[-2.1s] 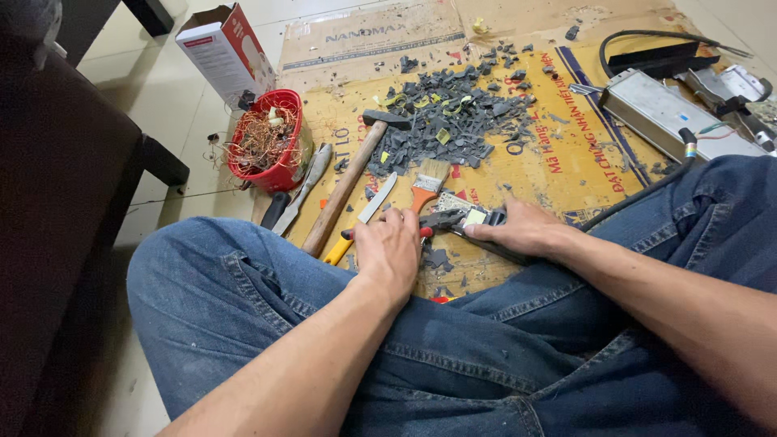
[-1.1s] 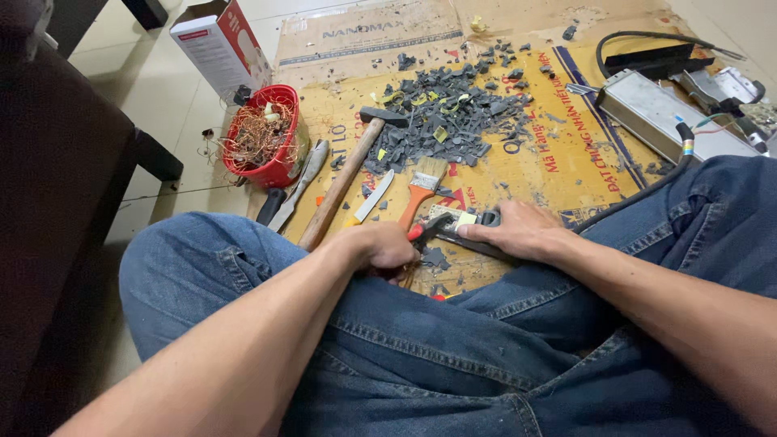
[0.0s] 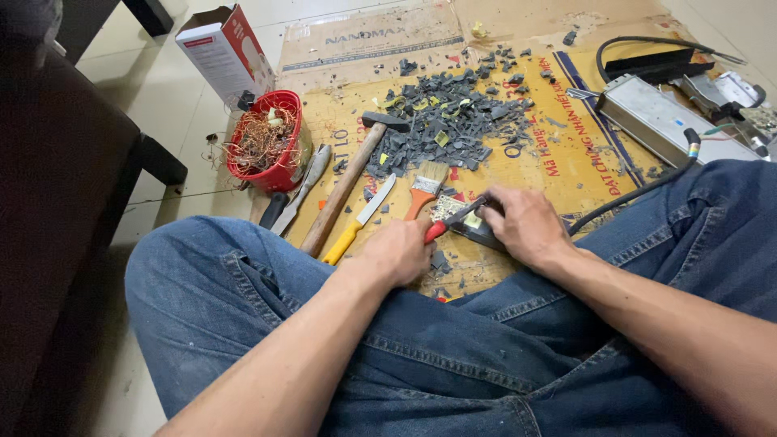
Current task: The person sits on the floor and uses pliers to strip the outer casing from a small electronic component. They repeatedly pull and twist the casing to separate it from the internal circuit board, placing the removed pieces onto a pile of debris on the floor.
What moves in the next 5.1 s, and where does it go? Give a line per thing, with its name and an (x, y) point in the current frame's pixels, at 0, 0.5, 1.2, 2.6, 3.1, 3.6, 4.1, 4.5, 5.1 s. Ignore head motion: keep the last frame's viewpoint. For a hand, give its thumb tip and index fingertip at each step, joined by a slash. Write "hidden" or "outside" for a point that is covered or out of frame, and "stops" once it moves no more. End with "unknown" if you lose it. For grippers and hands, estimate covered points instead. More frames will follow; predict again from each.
red and black pliers: (442, 226) (413, 219) (422, 207) (474, 225) (393, 200) (380, 226) stops
circuit board in dark casing: (478, 226) (478, 224) (479, 225) (488, 224) (476, 221) (459, 227) (479, 222) (482, 222) (474, 230)
small screwdriver with amber handle: (417, 256) (417, 256) (417, 256) (417, 256) (417, 256) (417, 256) (417, 256) (429, 242) (424, 238)
left hand: (432, 245)/(426, 240) (397, 219)/(392, 217) (403, 210)/(409, 191) (452, 231)/(450, 223) (404, 213)/(386, 213) (348, 208)/(375, 207) (388, 194)/(387, 205) (423, 250)/(410, 254) (427, 242)/(430, 247)
right hand: (485, 210)/(481, 204) (486, 212)/(489, 214) (486, 214)/(488, 213) (508, 202)/(494, 215) (472, 224)/(478, 225) (421, 182)/(424, 176) (490, 243)/(496, 205) (502, 251)/(507, 207) (475, 249)/(495, 221)

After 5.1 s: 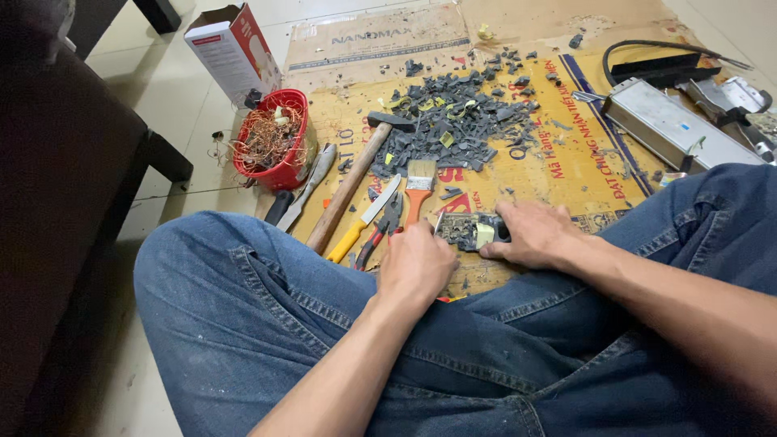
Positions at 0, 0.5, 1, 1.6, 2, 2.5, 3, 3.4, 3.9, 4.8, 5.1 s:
red and black pliers: (384, 228) (392, 212) (394, 215) (452, 221) (456, 221) (458, 213) (451, 210) (450, 202) (459, 195) (386, 216) (386, 216)
circuit board in dark casing: (478, 231) (495, 194) (501, 189) (503, 190) (498, 193) (499, 190) (509, 193) (510, 195) (502, 213) (471, 192) (471, 192)
left hand: (431, 241)/(434, 246) (411, 238)/(397, 229) (402, 234)/(376, 232) (442, 247)/(431, 251) (453, 245)/(434, 244) (447, 236)/(437, 236) (439, 237)/(435, 236) (438, 237)/(434, 238) (444, 235)/(438, 221) (417, 201)/(435, 221) (363, 202)/(382, 209)
right hand: (479, 250)/(499, 222) (484, 212)/(521, 202) (490, 207)/(525, 199) (487, 202)/(530, 204) (487, 210)/(524, 203) (485, 207)/(523, 201) (507, 153)/(526, 202) (498, 158)/(512, 184) (501, 178)/(516, 193) (454, 210)/(457, 204) (448, 189)/(454, 190)

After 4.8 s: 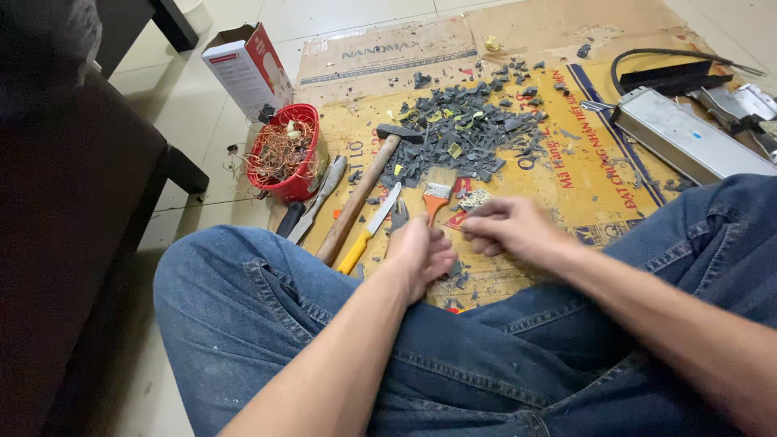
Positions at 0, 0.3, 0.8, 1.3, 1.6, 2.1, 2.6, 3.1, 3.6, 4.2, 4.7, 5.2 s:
circuit board in dark casing: (483, 206) (483, 206) (496, 221) (496, 227) (491, 234) (495, 238) (496, 239) (496, 240) (496, 238) (496, 238) (497, 241) (500, 245)
small screwdriver with amber handle: (427, 256) (427, 256) (427, 256) (427, 256) (428, 248) (469, 259) (471, 258) (475, 257) (480, 255) (480, 252) (474, 253) (469, 253)
left hand: (425, 217)/(443, 235) (372, 217)/(391, 224) (401, 209)/(396, 223) (407, 252)/(398, 254) (429, 279)/(413, 274) (462, 274)/(450, 279) (458, 280)/(462, 279) (467, 272)/(466, 277) (474, 273)/(473, 280) (479, 273)/(476, 271) (476, 274)/(475, 276) (466, 267)/(475, 260)
right hand: (462, 225)/(465, 219) (456, 205)/(461, 206) (497, 245)/(517, 215) (488, 240)/(497, 210) (485, 246)/(492, 228) (498, 256)/(504, 229) (501, 257)/(502, 231) (503, 257)/(503, 232) (503, 255)/(505, 229) (502, 255)/(506, 229) (503, 260)/(509, 235) (501, 263)/(510, 238)

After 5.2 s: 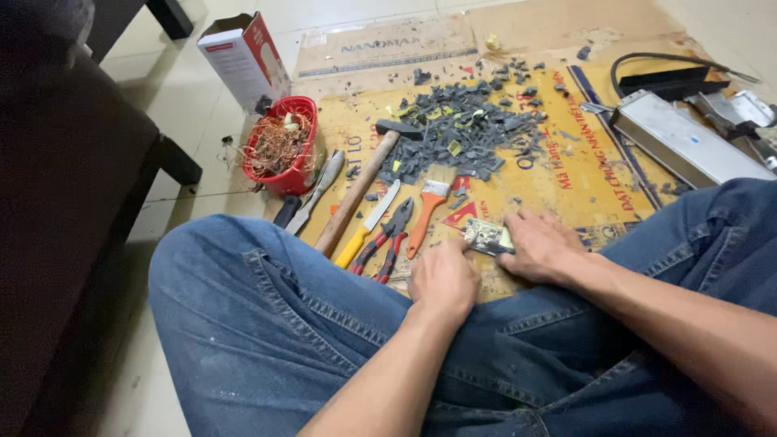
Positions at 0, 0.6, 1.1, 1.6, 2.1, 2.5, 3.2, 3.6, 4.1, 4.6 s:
circuit board in dark casing: (498, 239) (493, 234) (483, 232) (492, 237) stops
left hand: (464, 261)/(473, 254) (469, 278)/(465, 267) (466, 280)/(466, 274) (468, 280)/(465, 274) (463, 271)/(467, 274) (463, 279)/(466, 275) (455, 269)/(459, 269) (458, 273)/(459, 273) (461, 275)/(461, 278) (456, 259)/(458, 266)
right hand: (499, 258)/(508, 232) (482, 244)/(504, 228) (481, 236)/(503, 230) (494, 258)/(502, 232) stops

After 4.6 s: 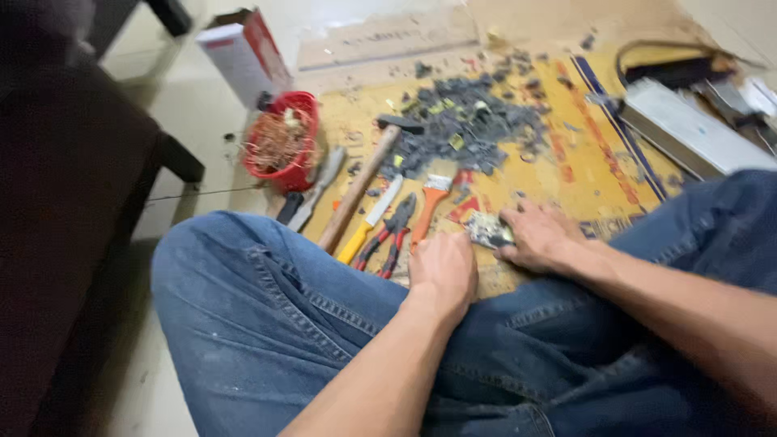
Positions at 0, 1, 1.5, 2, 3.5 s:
circuit board in dark casing: (498, 232) (496, 230) (496, 231) (498, 230) (498, 211)
small screwdriver with amber handle: hidden hidden (471, 242) hidden (428, 261)
left hand: (459, 253)/(461, 260) (462, 259)/(464, 268) (466, 264)/(471, 258) (463, 247)/(468, 251) (414, 237)/(398, 223)
right hand: (500, 250)/(503, 222) (501, 249)/(503, 222) (502, 249)/(504, 222) (503, 246)/(506, 224) (504, 227)/(498, 208)

